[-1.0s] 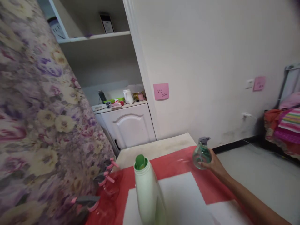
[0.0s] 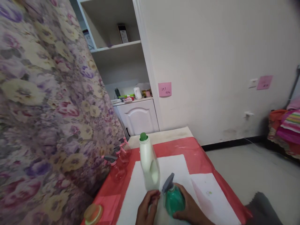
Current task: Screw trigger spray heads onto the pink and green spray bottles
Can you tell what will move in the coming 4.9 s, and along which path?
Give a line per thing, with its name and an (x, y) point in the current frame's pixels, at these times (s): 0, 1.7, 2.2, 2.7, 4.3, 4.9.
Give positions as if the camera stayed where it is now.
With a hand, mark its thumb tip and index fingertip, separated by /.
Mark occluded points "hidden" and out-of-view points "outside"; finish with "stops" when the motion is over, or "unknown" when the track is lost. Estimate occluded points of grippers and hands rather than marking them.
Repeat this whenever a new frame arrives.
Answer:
left hand: (157, 199)/(157, 193) (159, 175)/(159, 173) (173, 187)/(170, 183) (169, 184)/(170, 186) (168, 186)/(171, 176) (169, 176)/(171, 176)
right hand: (174, 220)/(172, 185) (171, 221)/(170, 185) (170, 213)/(172, 184) (168, 206)/(169, 186) (170, 219)/(170, 184) (170, 220)/(170, 184)

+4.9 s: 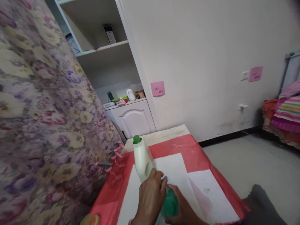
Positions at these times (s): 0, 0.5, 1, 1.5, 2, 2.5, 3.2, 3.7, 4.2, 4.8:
gray spray head with pale green trigger: (165, 181) (161, 191) (163, 188) (167, 182) (166, 185) (165, 188) (166, 189) (162, 181) (157, 183) (148, 187)
left hand: (163, 179)/(166, 179) (161, 187)/(167, 183) (168, 197)/(167, 188) (168, 187)/(166, 185) (167, 185)/(167, 180) (165, 194)/(166, 187) (167, 194)/(167, 184) (167, 187)/(163, 185) (161, 188)/(159, 179) (155, 191)/(151, 186)

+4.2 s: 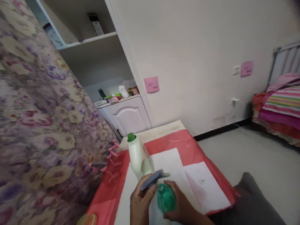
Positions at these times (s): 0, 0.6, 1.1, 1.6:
gray spray head with pale green trigger: (152, 180) (143, 185) (124, 193) (106, 210)
left hand: (156, 184)/(153, 176) (149, 188)/(146, 183) (130, 197)/(131, 186) (107, 215)/(108, 203)

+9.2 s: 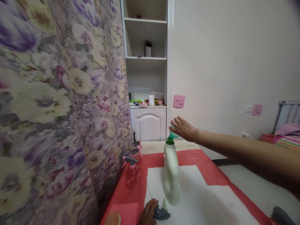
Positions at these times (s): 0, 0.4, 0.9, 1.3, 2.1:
green spray bottle: (175, 132) (177, 127) (177, 129) (178, 131) (202, 164)
left hand: outside/(157, 202) (150, 224)/(158, 202) (151, 224)/(158, 202) (152, 223)/(158, 201) (152, 219)/(159, 199)
right hand: (178, 131)/(171, 129) (177, 134)/(168, 131) (177, 137)/(168, 132) (179, 141)/(169, 136) (203, 173)/(199, 152)

